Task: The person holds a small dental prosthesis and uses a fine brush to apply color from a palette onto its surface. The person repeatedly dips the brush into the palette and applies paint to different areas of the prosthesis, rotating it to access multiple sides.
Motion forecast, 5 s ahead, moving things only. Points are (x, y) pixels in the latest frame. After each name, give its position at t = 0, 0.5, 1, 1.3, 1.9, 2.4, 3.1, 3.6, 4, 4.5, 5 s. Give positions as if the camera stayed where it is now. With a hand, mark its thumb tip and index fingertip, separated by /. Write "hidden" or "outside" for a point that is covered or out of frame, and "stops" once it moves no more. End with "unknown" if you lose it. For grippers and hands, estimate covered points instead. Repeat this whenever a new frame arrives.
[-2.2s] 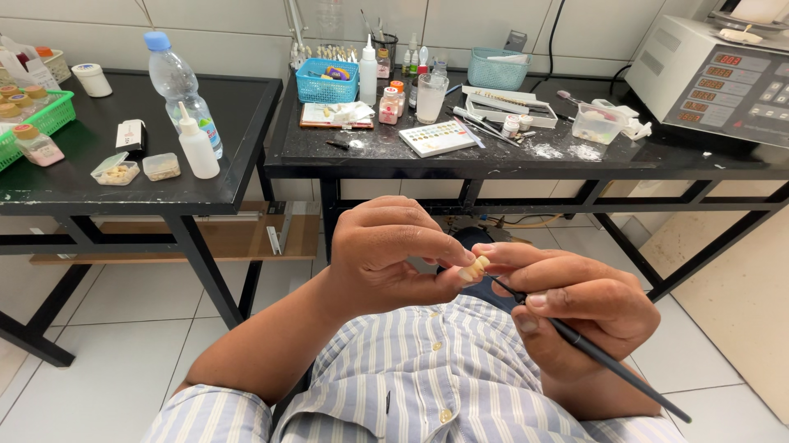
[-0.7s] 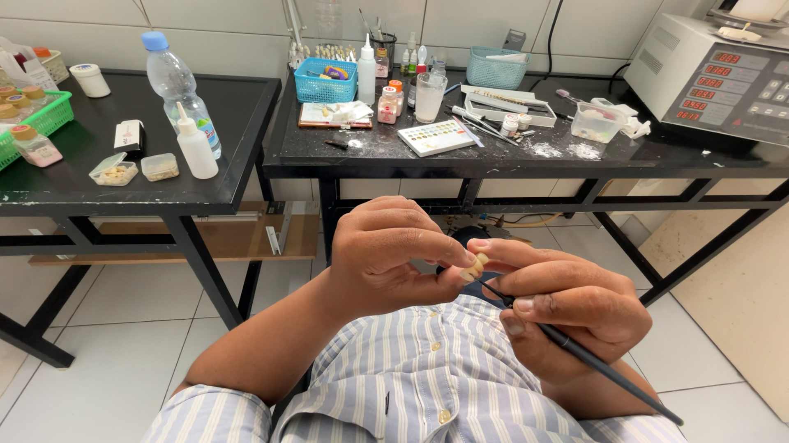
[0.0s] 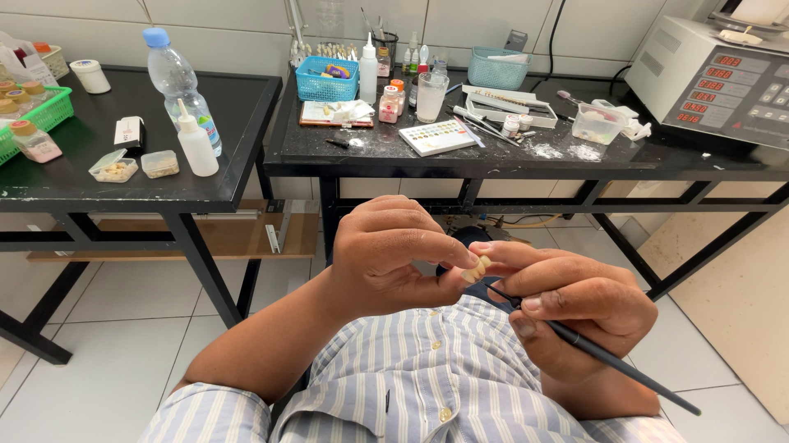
small tooth-colored dental prosthesis: (476, 268) (476, 268) (477, 267) (478, 269) (479, 268) (479, 265) (479, 258) (478, 257) (454, 248) (434, 235) (471, 267)
fine dark-handled paintbrush: (593, 351) (590, 349) (589, 351) (594, 348) (592, 349) (590, 351) (583, 347) (577, 345) (591, 323) (561, 277) (619, 331)
left hand: (474, 270)/(463, 260) (477, 273)/(466, 261) (477, 270)/(467, 260) (479, 273)/(468, 261) (476, 266)/(470, 261) (472, 258)/(470, 257) (471, 254)/(469, 252) (470, 255)/(468, 252) (458, 257)/(445, 234) (434, 251)/(426, 225) (475, 283)/(466, 256)
right hand: (511, 315)/(527, 298) (511, 313)/(529, 295) (508, 316)/(526, 300) (519, 315)/(533, 299) (514, 312)/(530, 296) (504, 312)/(526, 298) (503, 301)/(522, 290) (501, 303)/(519, 292) (524, 289)/(547, 272) (508, 278)/(510, 253) (531, 297)/(551, 287)

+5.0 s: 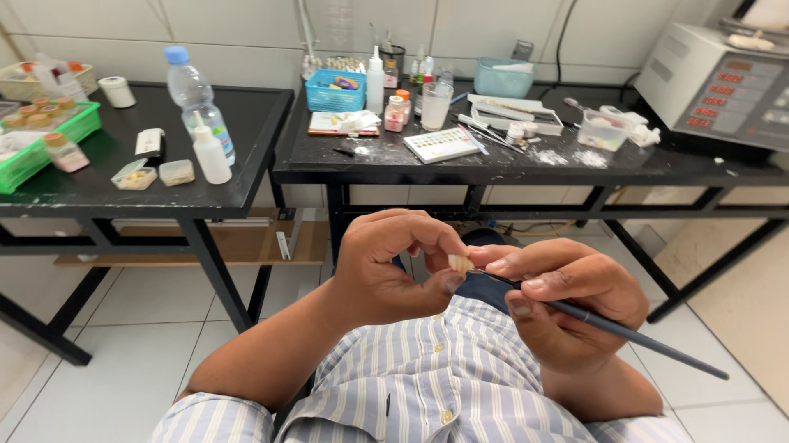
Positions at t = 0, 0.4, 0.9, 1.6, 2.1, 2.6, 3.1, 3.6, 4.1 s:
small tooth-colored dental prosthesis: (460, 263) (460, 248) (465, 248) (464, 244) (465, 245) (462, 248) (430, 261) (477, 248) (479, 246)
fine dark-handled paintbrush: (600, 322) (585, 311) (589, 311) (589, 309) (594, 308) (594, 294) (558, 307) (579, 309) (600, 323)
left hand: (465, 279)/(455, 253) (463, 269)/(460, 240) (468, 267)/(465, 237) (468, 263)/(464, 234) (469, 263)/(463, 235) (462, 259)/(459, 237) (443, 272)/(434, 238) (479, 255)/(475, 234) (469, 261)/(479, 235)
right hand: (516, 291)/(535, 280) (506, 279)/(524, 264) (507, 272)/(527, 260) (503, 273)/(523, 260) (502, 277)/(520, 262) (513, 280)/(523, 268) (493, 301)/(515, 282) (515, 274)/(528, 263) (518, 278)/(537, 266)

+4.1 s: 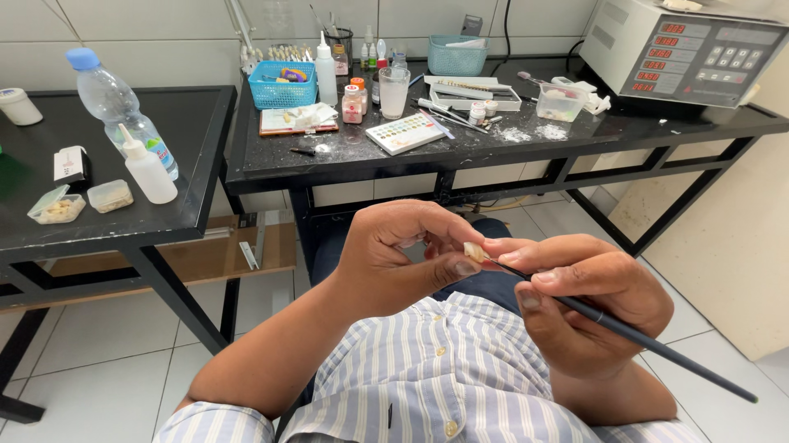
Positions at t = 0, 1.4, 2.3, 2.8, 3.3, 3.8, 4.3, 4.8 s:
small tooth-colored dental prosthesis: (476, 252) (471, 253) (377, 182) (183, 78) (130, 97) (129, 87) (137, 88) (138, 89)
fine dark-handled paintbrush: (620, 327) (622, 311) (626, 168) (418, 28) (376, 35) (390, 28) stops
left hand: (469, 270)/(473, 239) (470, 264)/(469, 239) (376, 200)/(372, 171) (187, 92)/(188, 80) (134, 112)/(134, 99) (126, 103)/(133, 84) (140, 106)/(137, 89) (141, 105)/(138, 86)
right hand: (525, 285)/(545, 271) (519, 274)/(536, 260) (551, 152)/(554, 147) (385, 32)/(391, 42) (344, 49)/(369, 52) (359, 33)/(362, 33) (374, 38)/(377, 35) (375, 39)/(371, 29)

